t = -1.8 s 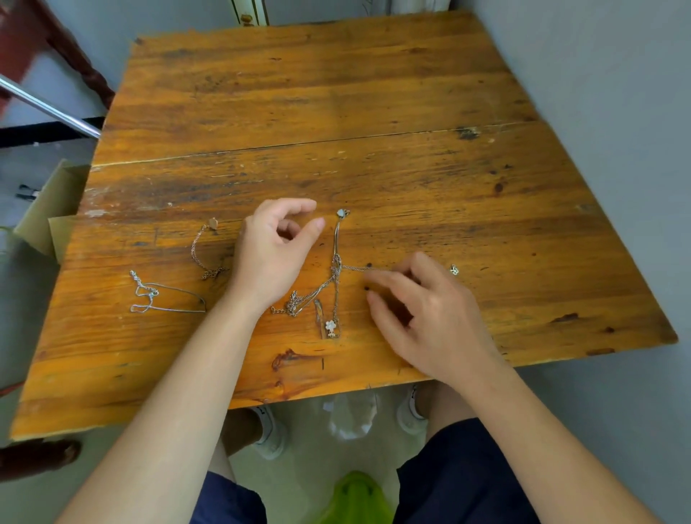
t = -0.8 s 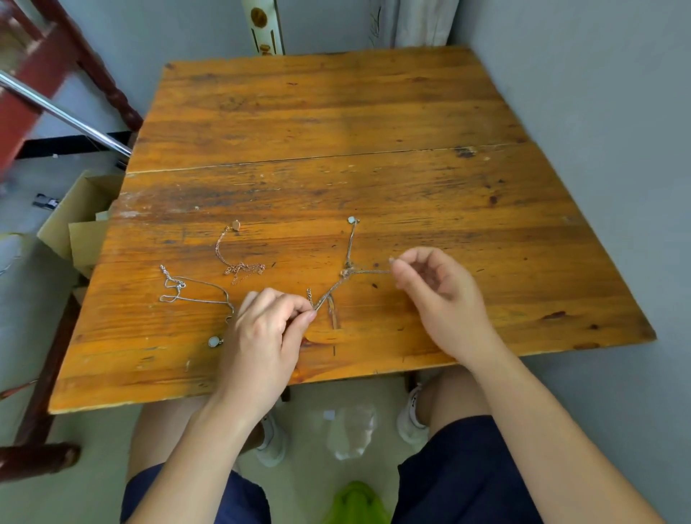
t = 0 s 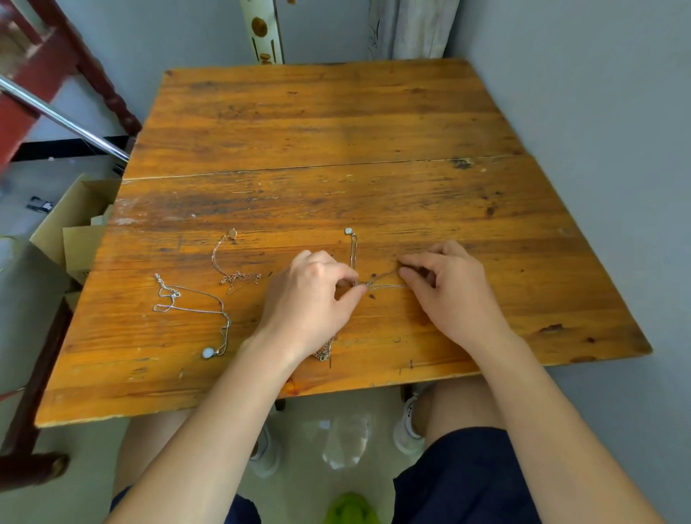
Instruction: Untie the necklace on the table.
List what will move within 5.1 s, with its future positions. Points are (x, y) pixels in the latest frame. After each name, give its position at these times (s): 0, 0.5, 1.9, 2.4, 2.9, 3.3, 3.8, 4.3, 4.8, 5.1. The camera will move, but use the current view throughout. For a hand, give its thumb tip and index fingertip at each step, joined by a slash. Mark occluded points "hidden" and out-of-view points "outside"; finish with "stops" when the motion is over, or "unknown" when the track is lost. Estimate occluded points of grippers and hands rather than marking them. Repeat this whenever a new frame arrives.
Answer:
silver necklace with round pale pendant: (352, 276) (353, 298) (331, 292) (334, 294) (328, 295) (325, 296) (339, 283) (349, 274) (349, 301) (338, 304)
tangled thin chains with flower pendants: (376, 283) (380, 272) (347, 275) (352, 282) (356, 279) (346, 277) (356, 277) (373, 278) (367, 283) (365, 285)
left hand: (367, 284)/(360, 275) (360, 271)/(363, 250) (311, 260)/(302, 245) (323, 268)/(328, 274) (309, 260)/(318, 262) (311, 259)/(319, 261) (305, 256)/(315, 262) (278, 244)/(295, 246) (312, 287)/(312, 244) (306, 299)/(314, 247)
right hand: (404, 269)/(400, 251) (399, 225)/(399, 205) (377, 270)/(376, 254) (384, 291)/(382, 288) (409, 280)/(408, 277) (355, 295)/(361, 284) (381, 293)/(383, 297) (420, 291)/(426, 298) (409, 304)/(401, 279) (373, 312)/(370, 301)

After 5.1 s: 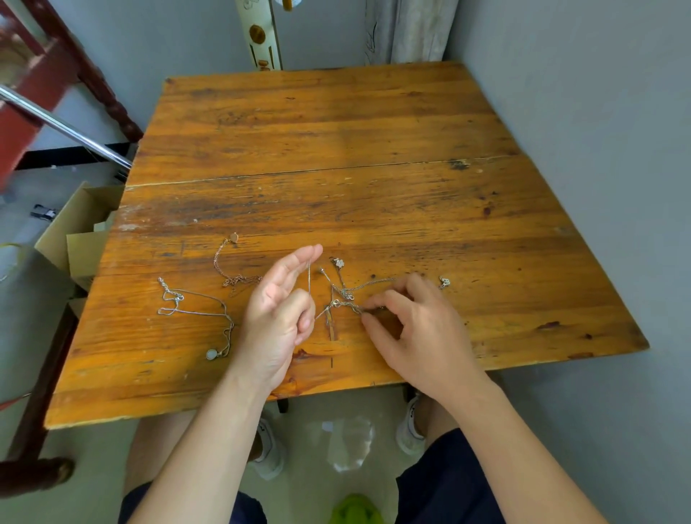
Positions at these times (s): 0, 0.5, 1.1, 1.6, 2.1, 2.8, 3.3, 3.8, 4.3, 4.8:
silver necklace with round pale pendant: (337, 305) (341, 317) (331, 324) (338, 329) (339, 310) (304, 308) (291, 319) (327, 262) (205, 223) (298, 278)
tangled thin chains with flower pendants: (362, 285) (362, 285) (362, 285) (366, 287) (375, 296) (387, 308) (380, 306) (373, 296) (415, 296) (415, 299)
left hand: (306, 301)/(313, 249) (290, 299)/(299, 262) (300, 311)/(294, 287) (314, 315)/(315, 315) (300, 311)/(303, 313) (239, 292)/(238, 292) (244, 278)/(243, 275) (295, 186)/(306, 188) (250, 182)/(264, 178) (264, 193)/(278, 190)
right hand: (372, 312)/(369, 301) (394, 301)/(393, 310) (374, 317)/(375, 309) (355, 310)/(356, 297) (424, 277)/(412, 281) (463, 274)/(469, 258) (438, 266)/(444, 249) (378, 301)/(376, 279) (432, 293)/(433, 277) (334, 300)/(320, 316)

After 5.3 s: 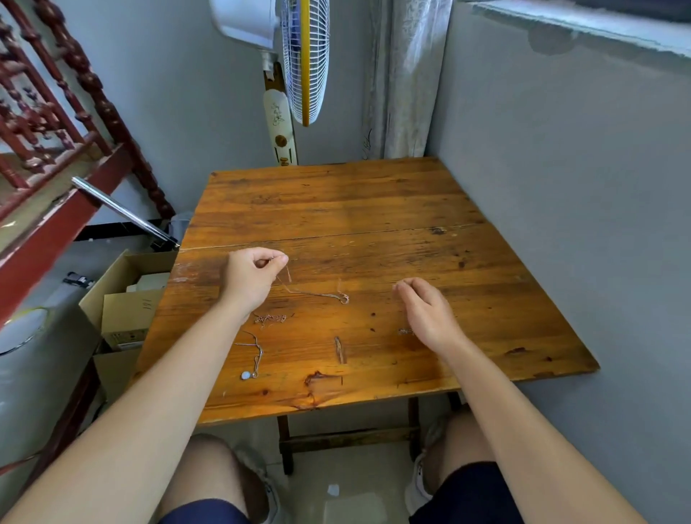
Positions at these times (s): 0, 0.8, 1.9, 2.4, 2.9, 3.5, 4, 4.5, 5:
tangled thin chains with flower pendants: (406, 331) (406, 331) (402, 327) (385, 320) (366, 327) (368, 303) (360, 306) (356, 329) (380, 327)
left hand: (284, 255)/(287, 255) (316, 273)/(309, 255) (360, 316)/(365, 318) (319, 307)/(326, 301) (324, 304)/(328, 298) (320, 303)/(325, 298) (294, 300)/(299, 298) (298, 322)/(296, 326) (364, 328)/(365, 314)
right hand: (401, 281)/(388, 285) (395, 279)/(384, 271) (428, 321)/(425, 319) (434, 318)/(429, 321) (396, 317)/(395, 302) (411, 273)/(393, 295) (395, 286)/(393, 307) (403, 311)/(400, 307) (413, 328)/(403, 315)

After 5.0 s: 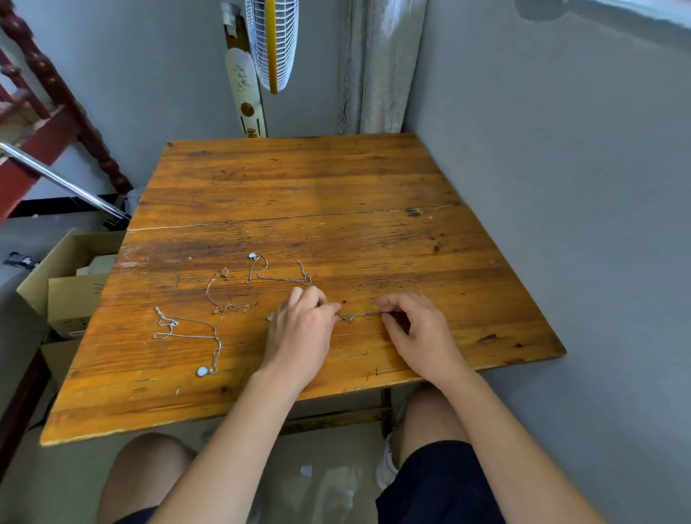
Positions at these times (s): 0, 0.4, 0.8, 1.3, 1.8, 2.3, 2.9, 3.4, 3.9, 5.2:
tangled thin chains with flower pendants: (352, 317) (354, 316) (355, 315) (360, 315) (356, 327) (351, 315) (354, 318) (343, 294) (363, 299) (368, 306)
left hand: (335, 318)/(337, 303) (330, 309)/(334, 300) (327, 312)/(329, 299) (359, 323)/(344, 317) (325, 341)/(322, 342) (303, 321)/(310, 323) (334, 306)/(329, 305) (265, 253)/(270, 261) (272, 289)/(275, 301) (337, 311)/(335, 297)
right hand: (387, 317)/(376, 304) (387, 318)/(379, 300) (389, 317)/(381, 299) (391, 317)/(384, 302) (392, 313)/(382, 299) (405, 303)/(399, 290) (407, 303)/(397, 300) (405, 294)/(406, 316) (465, 277)/(439, 302) (420, 278)/(411, 265)

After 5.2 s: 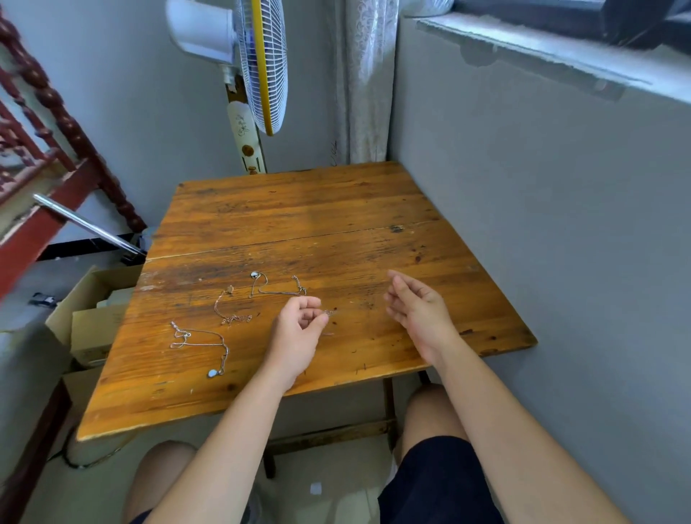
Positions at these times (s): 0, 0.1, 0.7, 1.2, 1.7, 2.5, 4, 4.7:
tangled thin chains with flower pendants: (351, 308) (346, 303) (333, 307) (340, 305) (336, 316) (339, 330) (334, 327) (329, 328)
left hand: (324, 314)/(322, 302) (316, 318)/(321, 298) (274, 311)/(278, 302) (261, 321)/(267, 316) (251, 290)/(244, 291) (297, 348)/(282, 365) (309, 318)/(310, 322) (300, 315)/(297, 314)
right hand: (393, 281)/(386, 270) (385, 278)/(378, 266) (405, 256)/(398, 242) (432, 242)/(430, 225) (425, 268)/(416, 256) (385, 303)/(390, 310) (363, 322)/(366, 326) (364, 327)/(365, 330)

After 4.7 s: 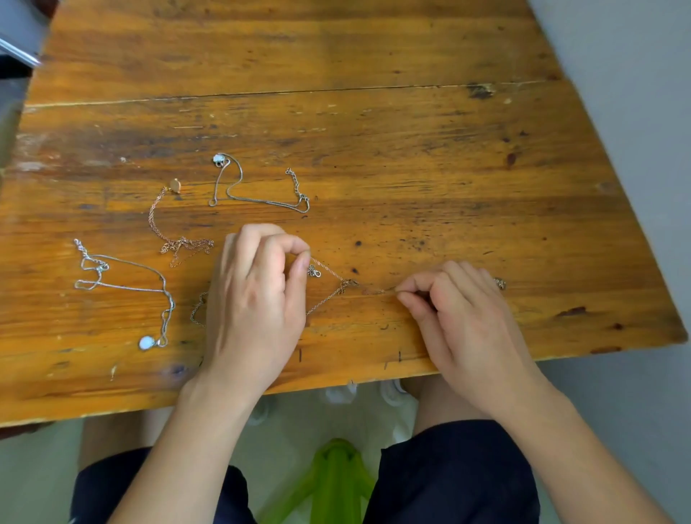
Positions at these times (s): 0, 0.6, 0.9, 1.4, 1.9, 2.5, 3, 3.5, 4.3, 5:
tangled thin chains with flower pendants: (348, 284) (354, 291) (352, 300) (360, 251) (325, 215) (312, 221) (337, 223) (328, 225) (330, 221) (335, 216)
left hand: (298, 256)/(294, 251) (324, 296)/(319, 297) (310, 288)/(310, 294) (360, 263)/(364, 256) (306, 215)/(320, 244) (303, 218)/(303, 244) (300, 227)/(318, 234) (315, 243)/(328, 235) (303, 248)/(314, 230) (327, 229)/(332, 231)
right hand: (408, 291)/(408, 291) (415, 287)/(411, 286) (414, 285)/(413, 287) (418, 231)/(414, 240) (383, 184)/(374, 171) (343, 224)/(340, 211) (358, 208)/(351, 220) (345, 213)/(341, 212) (353, 207)/(346, 206) (358, 200)/(350, 210)

